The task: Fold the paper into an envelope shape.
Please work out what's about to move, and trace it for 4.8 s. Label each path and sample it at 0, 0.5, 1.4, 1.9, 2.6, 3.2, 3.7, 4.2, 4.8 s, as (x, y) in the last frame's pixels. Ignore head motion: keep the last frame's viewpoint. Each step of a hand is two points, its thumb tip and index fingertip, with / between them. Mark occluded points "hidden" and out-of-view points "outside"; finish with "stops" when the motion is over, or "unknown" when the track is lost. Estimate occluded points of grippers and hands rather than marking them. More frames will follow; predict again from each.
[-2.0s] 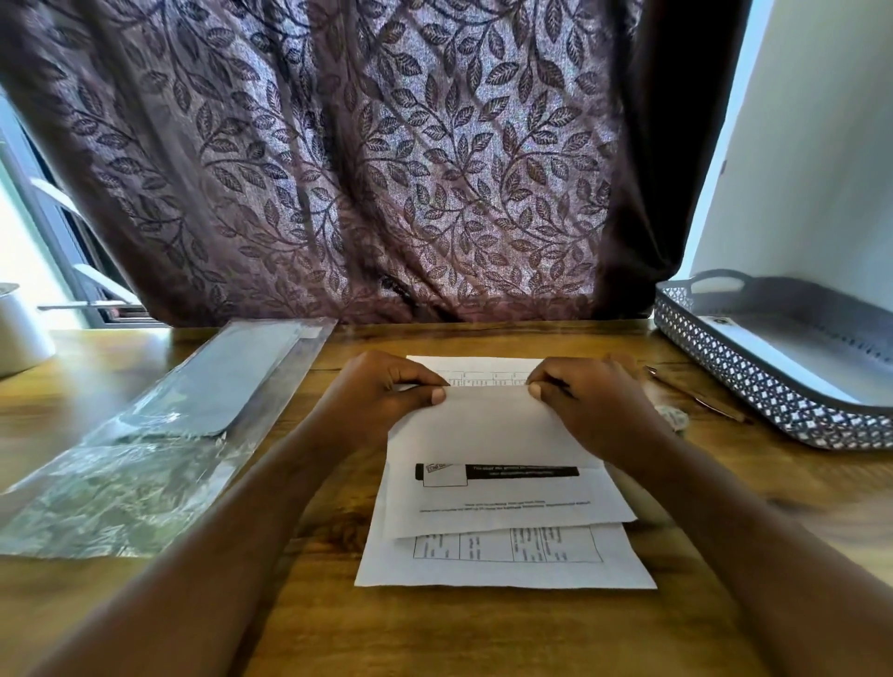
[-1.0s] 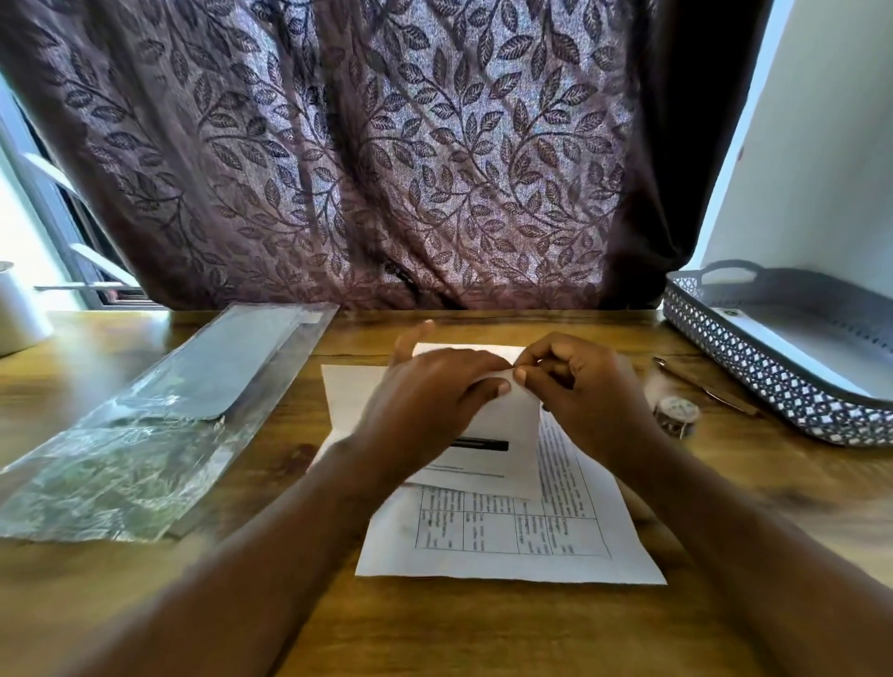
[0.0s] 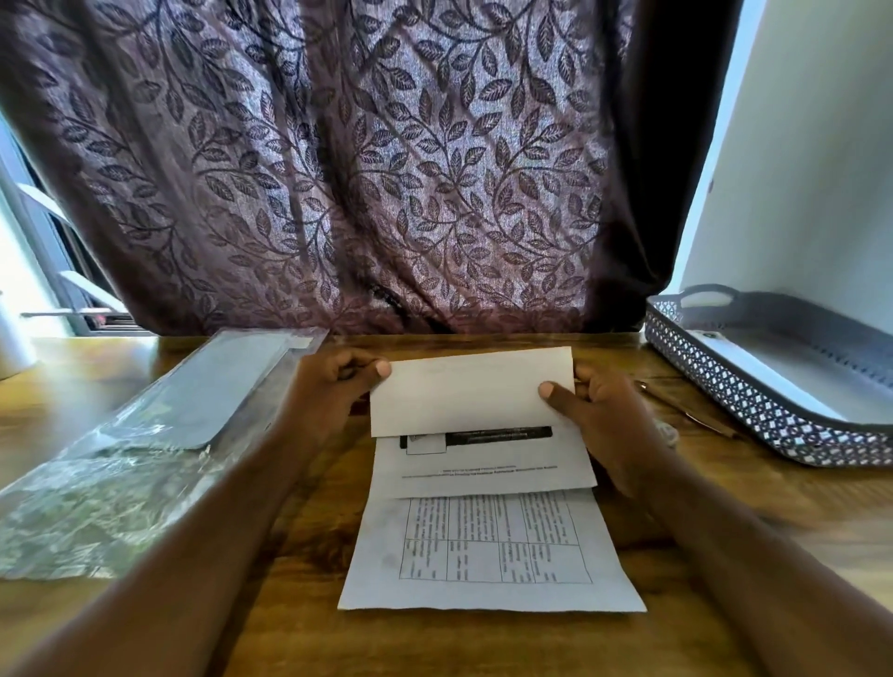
folded white paper with black header: (477, 416) (460, 367) (491, 356) (567, 355) (481, 356) (429, 350) (452, 348) (477, 364) (477, 407)
left hand: (385, 364)/(389, 364) (384, 368)/(391, 358) (419, 378)/(424, 365) (481, 390)/(481, 364) (413, 375)/(417, 361) (481, 388)/(483, 364) (393, 339)/(398, 340) (366, 341)/(384, 348) (405, 410)/(390, 367)
right hand: (543, 382)/(535, 370) (557, 393)/(537, 364) (565, 362)/(546, 352) (527, 371)/(502, 361) (570, 362)/(549, 356) (506, 396)/(497, 374) (525, 393)/(514, 370) (549, 395)/(534, 377) (556, 407)/(559, 392)

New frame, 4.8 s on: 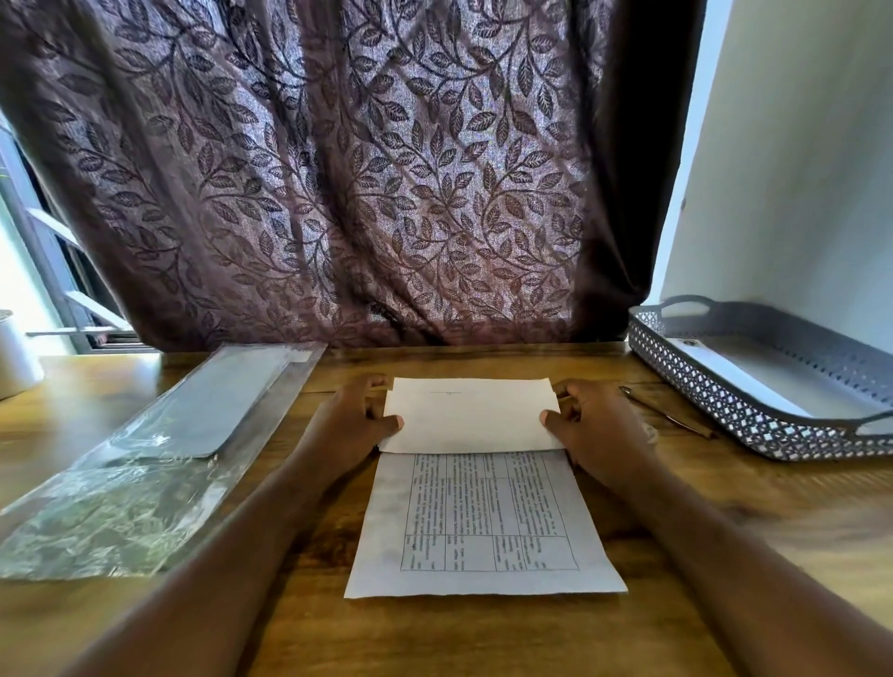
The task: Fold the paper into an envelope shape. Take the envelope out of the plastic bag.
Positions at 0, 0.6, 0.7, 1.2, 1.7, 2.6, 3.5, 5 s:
folded white paper with black header: (470, 415) (468, 435) (463, 434) (455, 435) (465, 436) stops
long white envelope: (205, 403) (205, 403) (205, 403) (205, 403) (205, 403) (205, 403) (196, 407) outside
clear plastic bag of envelopes: (162, 458) (162, 458) (162, 458) (162, 458) (162, 458) (145, 447) (143, 446) (186, 452)
left hand: (402, 417)/(388, 377) (403, 412)/(392, 401) (405, 416)/(391, 395) (402, 418)/(388, 398) (377, 423)/(367, 396) (36, 588)/(56, 546) (64, 573)/(56, 563) outside
right hand: (543, 411)/(546, 397) (531, 405)/(533, 390) (520, 406)/(521, 392) (506, 416)/(502, 403) (417, 437)/(412, 428) (53, 549)/(69, 542) (98, 489)/(134, 482) (192, 609)/(248, 524)

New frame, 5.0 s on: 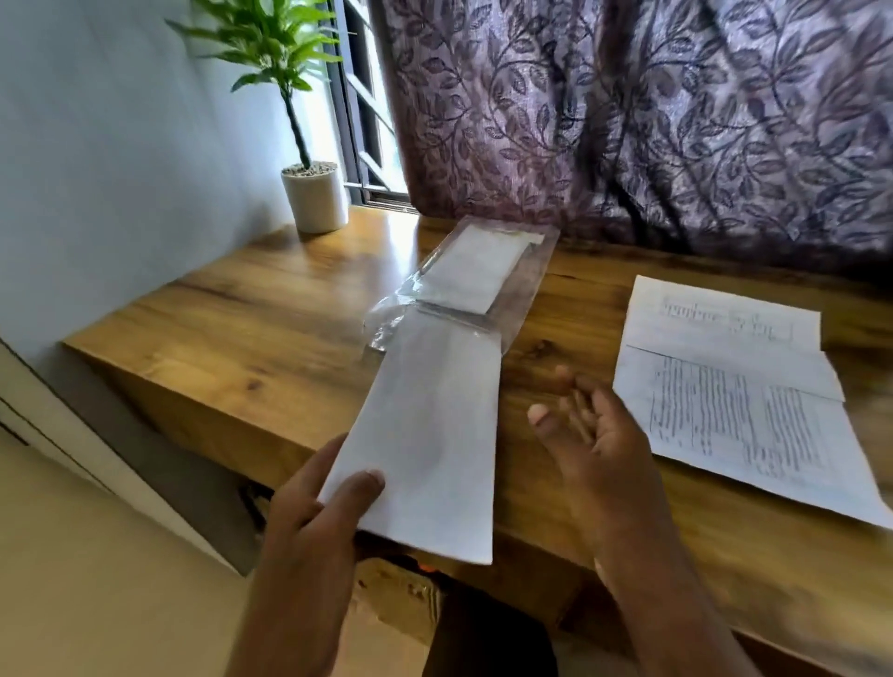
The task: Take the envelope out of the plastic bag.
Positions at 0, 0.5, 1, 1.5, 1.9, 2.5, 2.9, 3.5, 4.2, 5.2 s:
long white envelope: (426, 433) (443, 515) (593, 462) (664, 433) (665, 417) (654, 403) (653, 395) (636, 407) (639, 397) (644, 381)
clear plastic bag of envelopes: (467, 286) (467, 286) (467, 286) (502, 296) (453, 292) (462, 293) stops
right hand: (531, 401)/(558, 360) (603, 375)/(621, 351) (773, 378)/(764, 368) (835, 405)/(842, 408) (869, 397)/(882, 422) (851, 372)/(841, 356) (871, 373)/(875, 355) (843, 366)/outside (803, 385)/(770, 352) (829, 343)/(773, 330)

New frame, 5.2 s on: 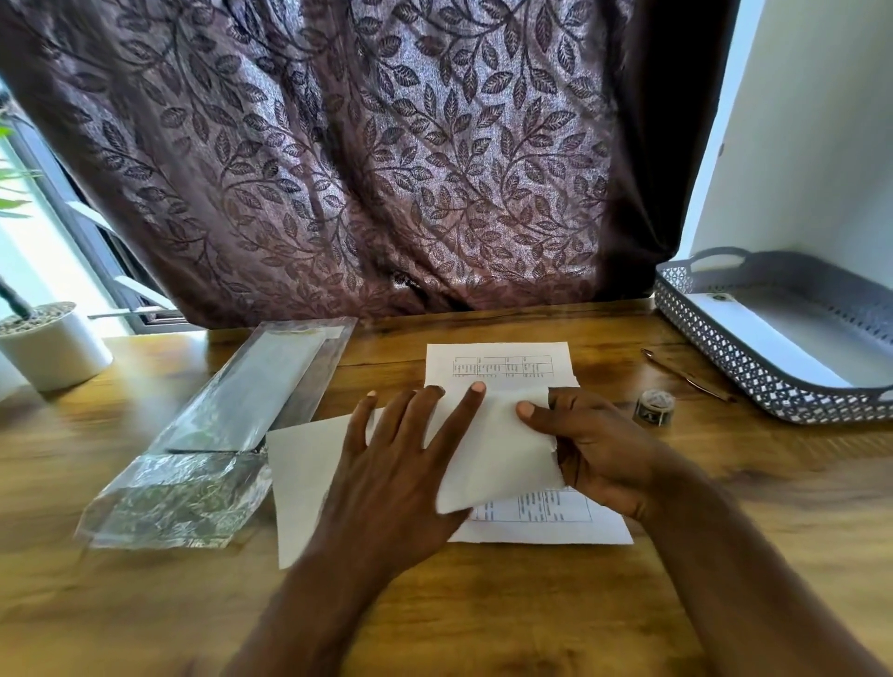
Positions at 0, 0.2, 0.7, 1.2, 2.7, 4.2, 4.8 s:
folded white paper with black header: (564, 382) (564, 382) (518, 393) (518, 382) (559, 340) hidden hidden
long white envelope: (426, 468) (399, 455) (387, 408) (375, 408) (385, 435) (387, 450) (396, 448)
left hand: (484, 514)/(465, 385) (443, 500)/(413, 373) (439, 455)/(391, 340) (432, 447)/(369, 346) (449, 478)/(406, 362) (470, 468)/(426, 359) (478, 475)/(434, 360)
right hand: (524, 408)/(496, 398) (570, 355)/(551, 369) (528, 414)/(540, 378) (528, 421)/(548, 370) (589, 348)/(600, 335) (500, 414)/(483, 393) (487, 410)/(475, 410)

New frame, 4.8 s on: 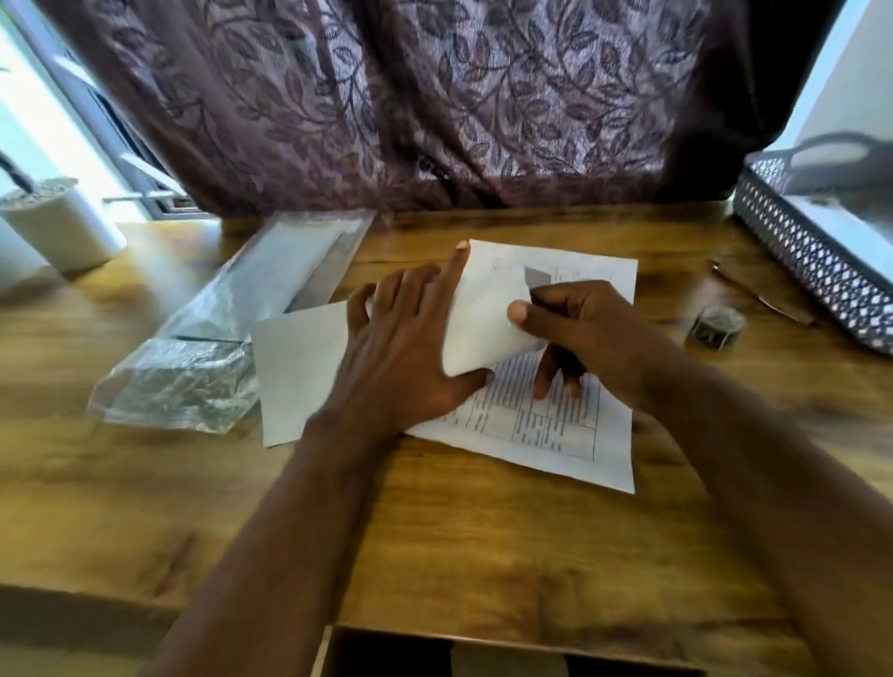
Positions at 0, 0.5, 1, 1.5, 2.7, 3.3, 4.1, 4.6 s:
long white envelope: (402, 349) (401, 356) (438, 353) (444, 353) (541, 410) (548, 428) (532, 433) (535, 433)
left hand: (492, 385)/(451, 252) (507, 390)/(454, 250) (429, 283)/(421, 307) (432, 275)/(421, 306) (490, 287)/(501, 269) (509, 285)/(502, 275) (522, 300)/(518, 297) (507, 294)/(513, 293)
right hand: (509, 312)/(495, 313) (500, 336)/(489, 343) (536, 288)/(520, 280) (561, 270)/(555, 250) (577, 283)/(558, 273) (562, 290)/(560, 276) (525, 292)/(525, 293) (552, 297)/(563, 302)

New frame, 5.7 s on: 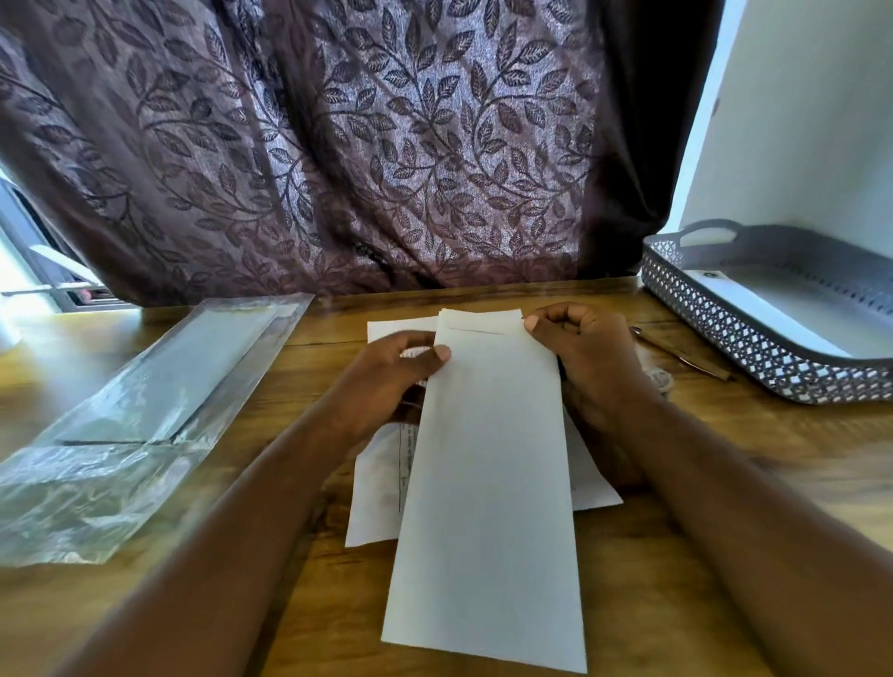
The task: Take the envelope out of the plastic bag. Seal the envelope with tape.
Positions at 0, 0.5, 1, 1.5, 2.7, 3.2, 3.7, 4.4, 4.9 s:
long white envelope: (493, 468) (402, 404) (517, 384) (495, 445) (498, 470) stops
small tape roll: (657, 382) (657, 382) (657, 382) (657, 382) (651, 390) (549, 379) (540, 377) (546, 380) (552, 377)
right hand: (526, 322)/(524, 326) (485, 326)/(455, 337) (542, 303)/(528, 322) (505, 344)/(519, 336) (641, 407)/(643, 361) (545, 394)/(548, 365) (551, 402)/(537, 361) (541, 403)/(538, 362) (543, 395)/(549, 362)

